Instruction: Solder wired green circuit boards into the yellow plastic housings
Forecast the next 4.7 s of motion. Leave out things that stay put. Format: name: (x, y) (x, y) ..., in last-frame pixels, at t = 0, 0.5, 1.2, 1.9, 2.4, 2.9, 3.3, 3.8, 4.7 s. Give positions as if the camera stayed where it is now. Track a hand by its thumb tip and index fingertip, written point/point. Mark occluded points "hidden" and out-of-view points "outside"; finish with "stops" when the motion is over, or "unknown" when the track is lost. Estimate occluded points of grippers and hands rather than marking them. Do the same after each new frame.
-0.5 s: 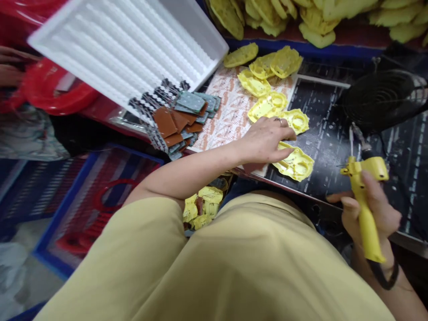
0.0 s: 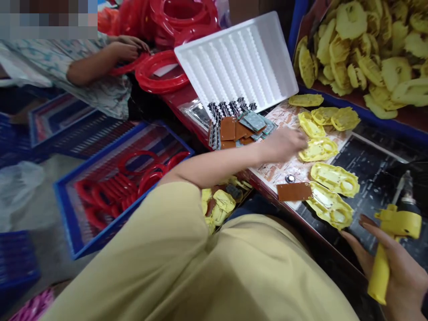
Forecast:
yellow soldering gun: (396, 227) (385, 216) (415, 209) (378, 165) outside (395, 237) (386, 230) (389, 234) (393, 241)
wired brown-backed circuit board: hidden (252, 96) (363, 196) (303, 172) (307, 181) stops
left hand: (295, 144)/(299, 154) (250, 88)/(245, 91) (346, 178)/(342, 168) (329, 167)/(328, 170) (330, 177)/(332, 181) (330, 178)/(330, 182) (331, 178)/(329, 181) (328, 179)/(329, 182) (327, 181)/(327, 185)
right hand: (344, 229)/(373, 217) (346, 217)/(356, 203) (353, 208)/(372, 211) (345, 181)/(352, 172) (380, 222)/(391, 210) (383, 244)/(417, 241) (376, 237)/(389, 247) unknown

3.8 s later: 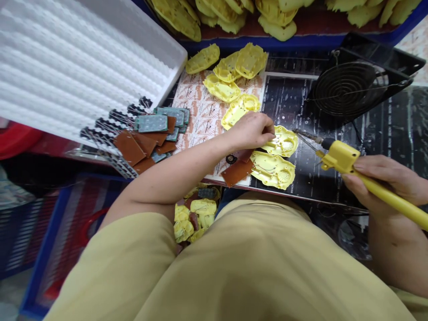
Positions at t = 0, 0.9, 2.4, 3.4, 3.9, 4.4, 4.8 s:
yellow soldering gun: (322, 163) (327, 168) (330, 161) (310, 137) (312, 140) (294, 111) (281, 89)
yellow plastic housing: (241, 110) (241, 110) (241, 110) (241, 110) (241, 110) (241, 110) (260, 115)
wired brown-backed circuit board: hidden hidden hidden hidden hidden (63, 145) (174, 137)
left hand: (266, 137)/(270, 139) (266, 140)/(269, 143) (267, 137)/(270, 140) (229, 109)/(241, 109) (82, 144)/(87, 124) outside/(1, 115) (195, 94)/(198, 96)

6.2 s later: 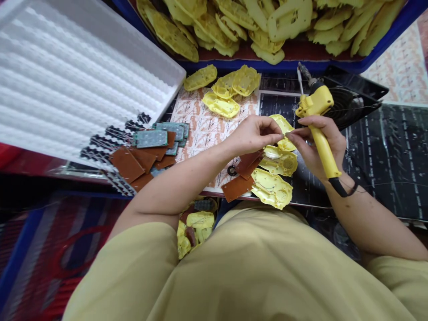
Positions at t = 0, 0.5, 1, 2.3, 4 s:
yellow soldering gun: (316, 107) (292, 115) (327, 125) (317, 158) (323, 153)
wired brown-backed circuit board: (245, 157) (231, 147) hidden hidden hidden
left hand: (282, 139)/(279, 141) (262, 127)/(262, 127) (266, 135)/(272, 136) (267, 137)/(271, 138) (269, 133)/(272, 134)
right hand: (285, 138)/(295, 124) (279, 143)/(279, 129) (306, 152)/(307, 136) (313, 170)/(321, 171) (320, 162)/(330, 164)

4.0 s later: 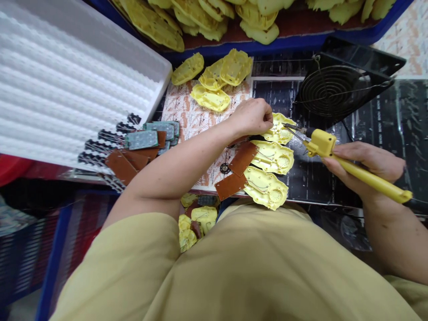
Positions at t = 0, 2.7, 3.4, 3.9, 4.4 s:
yellow soldering gun: (323, 145) hidden hidden (357, 199) (335, 178)
left hand: (264, 125)/(268, 125) (169, 245)/(178, 225) (176, 210)/(173, 210) (204, 204)/(207, 199) (370, 210)/(335, 192)

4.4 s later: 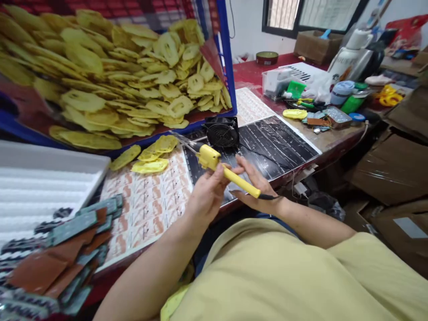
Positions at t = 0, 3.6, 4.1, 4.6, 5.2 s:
yellow soldering gun: (211, 159) hidden (231, 151) (230, 144) (202, 160)
yellow plastic housing: (150, 166) (184, 206) (186, 206) (186, 206) (172, 209)
yellow plastic housing: (151, 153) (191, 178) (187, 173) (219, 188) (206, 201)
yellow plastic housing: (167, 144) (167, 144) (228, 173) (226, 167) (202, 176)
left hand: (225, 161)/(227, 168) (197, 189)/(195, 176) (194, 175)/(190, 170) (217, 195)/(221, 177) (174, 221)/(181, 204)

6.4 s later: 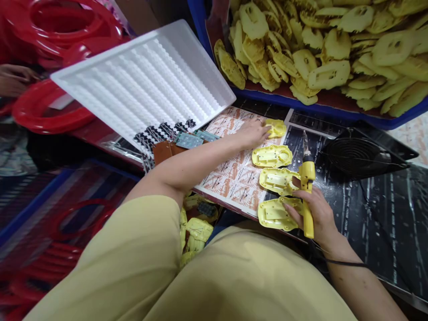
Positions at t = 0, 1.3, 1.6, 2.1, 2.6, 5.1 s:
yellow soldering gun: (307, 176) (318, 194) (314, 194) (304, 188) (321, 166) (403, 241)
wired brown-backed circuit board: hidden (170, 154) (171, 150) (163, 120) (263, 168) (235, 186)
left hand: (267, 132)/(268, 129) (151, 143)/(162, 137) (156, 136)/(163, 132) (157, 107)/(152, 108) (261, 146)/(252, 144) (270, 198)/(271, 202)
right hand: (286, 202)/(289, 194) (298, 216)/(300, 196) (298, 213)/(300, 197) (289, 211)/(290, 205) (266, 206)/(290, 191) outside/(379, 246)

